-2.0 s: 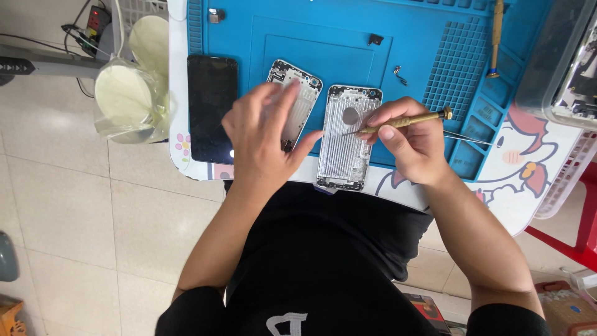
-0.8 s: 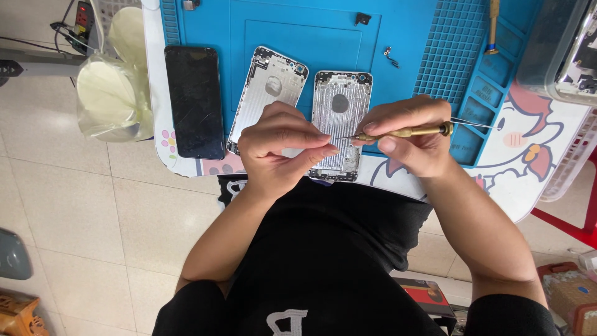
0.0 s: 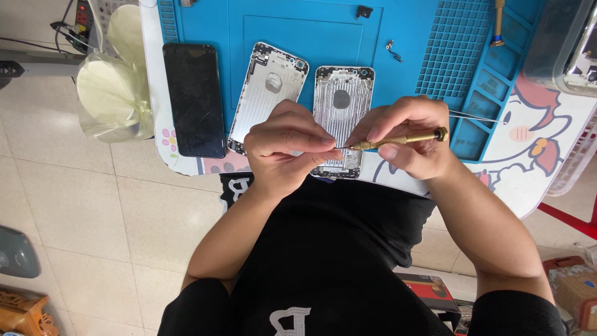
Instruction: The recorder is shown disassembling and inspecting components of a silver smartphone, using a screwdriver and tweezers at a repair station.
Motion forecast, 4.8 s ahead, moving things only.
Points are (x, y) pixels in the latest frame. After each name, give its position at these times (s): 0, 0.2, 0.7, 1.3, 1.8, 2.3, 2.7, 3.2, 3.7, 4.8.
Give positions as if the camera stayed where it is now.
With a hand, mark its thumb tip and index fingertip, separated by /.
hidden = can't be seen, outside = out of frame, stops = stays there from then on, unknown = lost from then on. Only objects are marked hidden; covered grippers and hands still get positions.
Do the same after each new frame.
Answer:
gold precision screwdriver: (396, 141) (399, 138) (401, 140) (398, 139) (398, 138) (402, 101) (400, 98) (421, 98) (405, 93) (394, 128)
silver phone back housing with speaker and flex cable: (266, 94) (266, 94) (266, 94) (266, 94) (266, 94) (266, 94) (268, 98) (275, 108) (294, 148) (296, 117)
left hand: (341, 158)/(330, 143) (343, 158)/(333, 145) (344, 160)/(334, 146) (343, 160)/(334, 147) (340, 160)/(325, 136) (295, 124)/(221, 70) (296, 127)/(220, 61) (280, 132)/(238, 61) (292, 186)/(320, 118) (289, 163)/(301, 140)
right hand: (382, 148)/(378, 138) (385, 144)/(379, 135) (386, 144)/(380, 136) (385, 143)/(379, 135) (385, 143)/(379, 135) (386, 94)/(381, 98) (385, 93)/(381, 94) (413, 91)/(406, 86) (386, 104)/(379, 103) (360, 127)/(361, 126)

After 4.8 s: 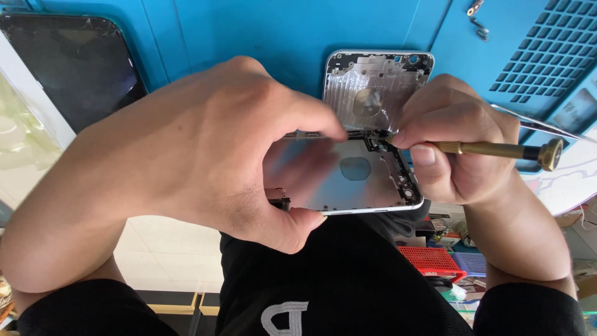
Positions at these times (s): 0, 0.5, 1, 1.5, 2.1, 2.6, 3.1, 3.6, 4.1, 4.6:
gold precision screwdriver: (471, 148) (461, 154) (468, 144) (472, 141) (473, 143) (463, 155) (455, 158) (455, 161) (447, 182) (434, 210)
left hand: (299, 218)/(314, 166) (295, 226)/(274, 190) (297, 219)/(324, 154) (302, 227)/(275, 195) (299, 225)/(278, 191) (300, 224)/(272, 192) (303, 225)/(273, 191) (303, 222)/(277, 188) (306, 223)/(289, 182) (306, 224)/(284, 178)
right hand: (410, 139)/(409, 129) (400, 142)/(403, 135) (408, 141)/(407, 131) (411, 143)/(408, 129) (411, 141)/(406, 132) (405, 148)/(402, 138) (398, 149)/(397, 140) (396, 150)/(395, 143) (383, 179)/(384, 159) (396, 196)/(380, 171)

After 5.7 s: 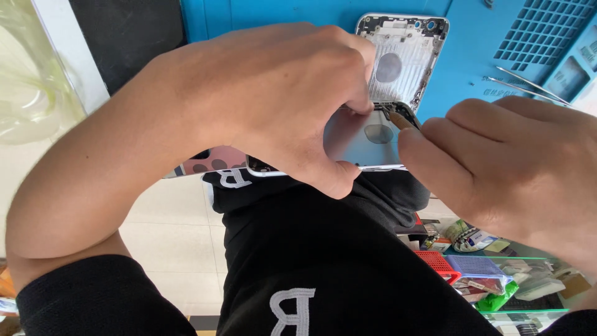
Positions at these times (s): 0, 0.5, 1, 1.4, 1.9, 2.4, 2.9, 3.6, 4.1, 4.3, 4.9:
gold precision screwdriver: (403, 123) (401, 119) (399, 115) (405, 120) (407, 112) (416, 113) (566, 95) (524, 104) (507, 105) (507, 105) (505, 100)
silver phone back housing with speaker and flex cable: (347, 140) (349, 138) (348, 137) (350, 136) (352, 130) (352, 128) (309, 70) (267, 13) (253, 19) stops
left hand: (335, 176)/(313, 129) (336, 170)/(313, 128) (336, 173)/(316, 130) (337, 169)/(320, 126) (346, 172)/(330, 132) (348, 170)/(355, 112) (329, 153)/(344, 64) (316, 76)/outside (432, 97)/(460, 62) (437, 90)/(467, 62) (447, 89)/(469, 65)
right hand: (433, 164)/(420, 136) (436, 157)/(427, 126) (418, 166)/(427, 121) (426, 153)/(444, 153) (463, 148)/(452, 123) (468, 156)/(455, 131) (588, 101)/(591, 101) (537, 108)/(540, 110) (526, 110)/(523, 110) (527, 108)/(526, 106) (518, 100)/(522, 101)

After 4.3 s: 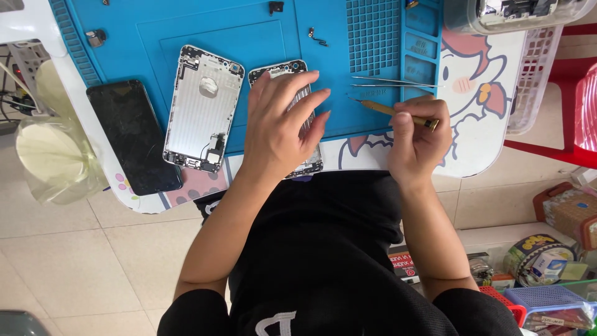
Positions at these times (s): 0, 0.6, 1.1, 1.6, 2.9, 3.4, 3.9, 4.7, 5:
gold precision screwdriver: (392, 112) (390, 109) (391, 121) stops
left hand: (325, 115)/(325, 93) (331, 112)/(328, 94) (340, 121)/(338, 99) (342, 118)/(336, 113) (340, 117)/(334, 117) (341, 122)/(332, 112) (339, 118)/(331, 117) (338, 116)/(324, 117) (339, 120)/(326, 120)
right hand: (403, 110)/(408, 109) (397, 107)/(403, 107) (399, 118)/(405, 116) stops

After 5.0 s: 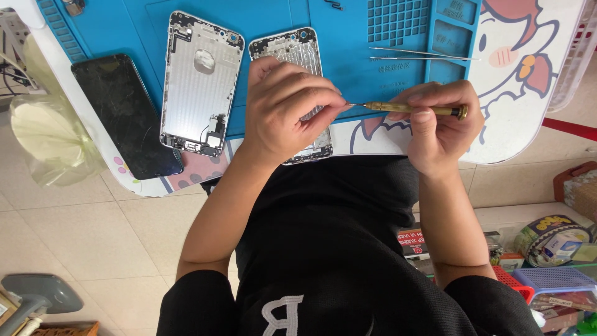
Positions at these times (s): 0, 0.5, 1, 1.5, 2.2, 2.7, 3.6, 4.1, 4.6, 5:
gold precision screwdriver: (410, 108) (411, 109) (412, 109) (411, 109) (411, 109) (402, 101) (377, 171) (377, 191) (383, 189) (356, 180)
silver phone back housing with speaker and flex cable: (201, 84) (201, 84) (201, 84) (201, 84) (201, 84) (192, 82) (275, 118) (324, 120) (336, 132) (358, 159)
left hand: (350, 104)/(335, 105) (350, 106)/(335, 106) (350, 104)/(332, 105) (351, 105)/(334, 106) (353, 122)/(340, 99) (238, 110)/(134, 58) (283, 163)/(235, 51) (274, 94)/(314, 63) (275, 95)/(340, 82) (296, 135)/(334, 118)
right hand: (418, 106)/(424, 103) (418, 108)/(424, 102) (419, 108)/(426, 103) (418, 107)/(424, 103) (423, 111)/(430, 98) (404, 104)/(422, 105) (382, 174)/(391, 161) (382, 196)/(395, 182) (383, 188)/(405, 176) (359, 187)/(374, 178)

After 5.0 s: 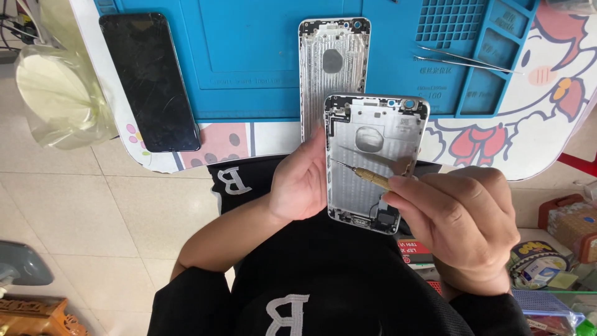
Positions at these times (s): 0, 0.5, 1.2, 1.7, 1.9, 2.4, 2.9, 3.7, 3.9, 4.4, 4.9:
gold precision screwdriver: (381, 182) (386, 195) (383, 200) (380, 196) (380, 195) (381, 195) (381, 171) (379, 170) (387, 174) (409, 167) (370, 160)
silver phone back housing with speaker and flex cable: (373, 163) (377, 186) (378, 187) (379, 187) (378, 186) (377, 185) (377, 171) (376, 171) (374, 170) (310, 125) (238, 92)
left hand: (316, 131)/(356, 119) (317, 154)/(368, 150) (318, 155)/(382, 156) (317, 162)/(360, 169) (316, 162)/(359, 168) (318, 164)/(361, 175) (330, 137)/(381, 142) (330, 134)/(373, 133) (328, 134)/(370, 129) (260, 99)/(310, 89) (192, 76)/(209, 40)
right hand: (381, 189)/(401, 182) (389, 197)/(411, 194) (385, 204)/(408, 193) (382, 199)/(406, 191) (381, 197)/(405, 190) (378, 199)/(404, 187) (380, 184)/(396, 170) (391, 175)/(403, 175) (397, 172)/(412, 175) (419, 167)/(437, 160) (379, 161)/(390, 155)

